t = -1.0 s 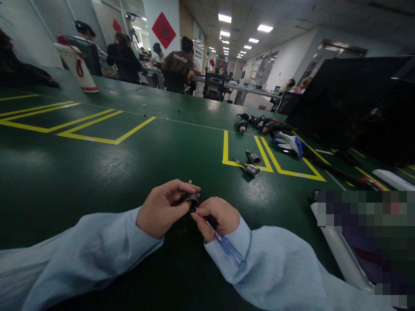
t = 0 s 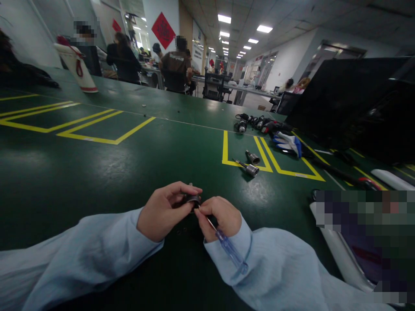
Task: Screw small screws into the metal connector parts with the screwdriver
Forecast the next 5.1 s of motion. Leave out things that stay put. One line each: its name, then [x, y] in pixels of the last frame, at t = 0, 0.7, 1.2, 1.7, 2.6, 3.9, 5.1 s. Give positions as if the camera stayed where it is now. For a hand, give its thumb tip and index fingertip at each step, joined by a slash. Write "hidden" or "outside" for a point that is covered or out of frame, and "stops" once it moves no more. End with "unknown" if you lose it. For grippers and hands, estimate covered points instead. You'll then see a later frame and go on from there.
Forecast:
purple-handled screwdriver: [225, 244] [228, 224] [220, 234] [224, 236] [220, 236] [221, 232] [224, 236]
cylindrical metal connector: [193, 200] [188, 193] [189, 193] [192, 192] [192, 195] [191, 192] [196, 196]
left hand: [196, 204]/[198, 197] [193, 198]/[192, 187] [192, 199]/[192, 186] [192, 198]/[193, 182] [193, 200]/[193, 192] [194, 198]/[193, 182] [197, 202]/[198, 194]
right hand: [199, 211]/[200, 220] [198, 223]/[197, 225] [199, 231]/[195, 239] [202, 217]/[195, 222] [198, 212]/[194, 215] [196, 236]/[194, 245] [201, 210]/[197, 214]

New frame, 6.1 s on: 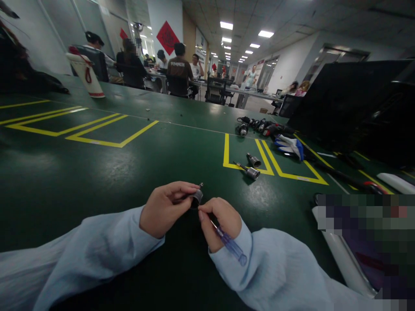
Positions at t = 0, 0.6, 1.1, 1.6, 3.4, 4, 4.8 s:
purple-handled screwdriver: [226, 239] [224, 233] [226, 227] [226, 225] hidden [164, 234] [159, 258]
cylindrical metal connector: [196, 196] [197, 198] [198, 196] [196, 195] [200, 184] [245, 154] [256, 156]
cylindrical metal connector: [252, 173] [252, 173] [252, 173] [252, 173] [252, 173] [252, 173] [255, 183]
left hand: [197, 200]/[198, 194] [195, 204]/[201, 194] [197, 202]/[201, 187] [199, 200]/[201, 185] [201, 184]/[199, 179] [242, 156]/[244, 151] [257, 192]/[256, 180]

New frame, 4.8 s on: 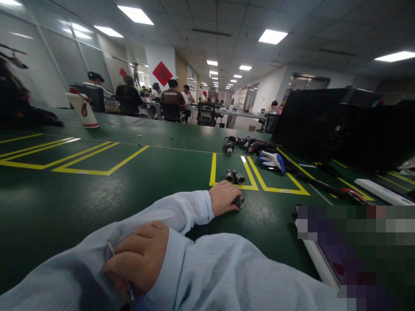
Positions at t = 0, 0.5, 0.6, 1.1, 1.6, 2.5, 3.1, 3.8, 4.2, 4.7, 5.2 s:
purple-handled screwdriver: [132, 291] [175, 222] [180, 213] [187, 198] [201, 185] [198, 192] [194, 194] stops
cylindrical metal connector: [238, 201] [175, 197] [164, 192] [164, 200] [159, 192] [170, 196] [168, 191] stops
left hand: [240, 210]/[239, 198] [180, 205]/[181, 195] [170, 199]/[172, 190] [177, 207]/[168, 203] [185, 220]/[177, 218] [174, 200]/[177, 195] [172, 197]/[175, 185] stops

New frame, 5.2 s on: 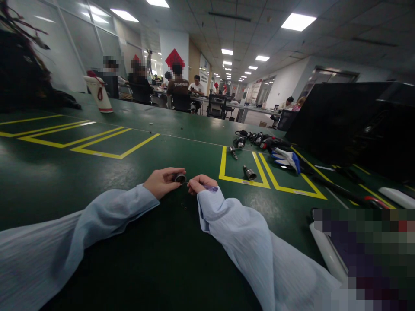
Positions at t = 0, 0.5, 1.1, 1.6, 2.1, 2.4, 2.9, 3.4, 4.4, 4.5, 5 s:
left hand: [183, 185]/[186, 171] [183, 186]/[187, 171] [183, 184]/[186, 171] [181, 182]/[184, 173] [181, 182]/[183, 173] [181, 182]/[184, 173] [180, 181]/[183, 172] [181, 182]/[183, 172] [177, 177]/[179, 167] [176, 176]/[178, 167] [177, 178]/[180, 170]
right hand: [190, 181]/[188, 187] [187, 182]/[186, 189] [188, 181]/[187, 186] [183, 185]/[182, 190] [184, 185]/[182, 190] [183, 186]/[181, 190] [192, 172]/[196, 193] [187, 176]/[193, 197] [185, 183]/[180, 187] [185, 182]/[179, 188] [192, 173]/[186, 190]

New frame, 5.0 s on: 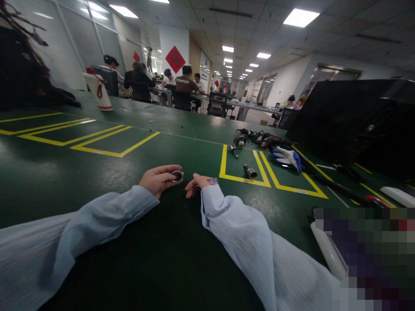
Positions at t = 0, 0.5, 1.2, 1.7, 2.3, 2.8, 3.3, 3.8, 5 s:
purple-handled screwdriver: [205, 183] [196, 188] [200, 183] [197, 185] [195, 187] [209, 184] [205, 184] [204, 183] [181, 177]
cylindrical metal connector: [176, 176] [175, 174] [175, 173] [177, 174] [176, 176] [177, 178] [178, 175] [178, 173] [167, 161]
left hand: [177, 177]/[180, 168] [176, 175]/[179, 167] [176, 174]/[178, 166] [180, 175]/[180, 167] [180, 174]/[181, 169] [181, 176]/[181, 171] [181, 177]/[181, 168] [182, 177]/[178, 167] [169, 163]/[164, 157]
right hand: [192, 171]/[187, 188] [182, 181]/[178, 191] [190, 176]/[184, 184] [186, 181]/[182, 182] [185, 181]/[180, 184] [195, 172]/[202, 193] [186, 175]/[194, 196] [196, 171]/[192, 182] [173, 178]/[173, 178]

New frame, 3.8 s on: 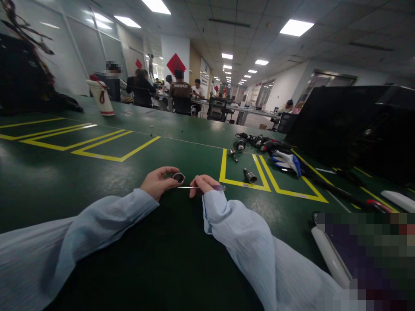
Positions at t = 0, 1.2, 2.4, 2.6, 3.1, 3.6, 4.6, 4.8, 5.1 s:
purple-handled screwdriver: [204, 187] [181, 182] [189, 188] [188, 189] [187, 188] [186, 187] [196, 183] stops
cylindrical metal connector: [178, 178] [167, 166] [169, 168] [169, 168] [177, 179] [179, 176] stops
left hand: [182, 182]/[178, 172] [170, 167]/[165, 162] [171, 169]/[167, 163] [172, 170]/[167, 164] [177, 180]/[174, 172] [178, 180]/[177, 169] [179, 176]/[178, 167] stops
right hand: [196, 176]/[192, 187] [174, 183]/[173, 182] [174, 186]/[176, 199] [173, 186]/[174, 199] [170, 188]/[172, 199] [168, 186]/[169, 198] [185, 178]/[181, 176] stops

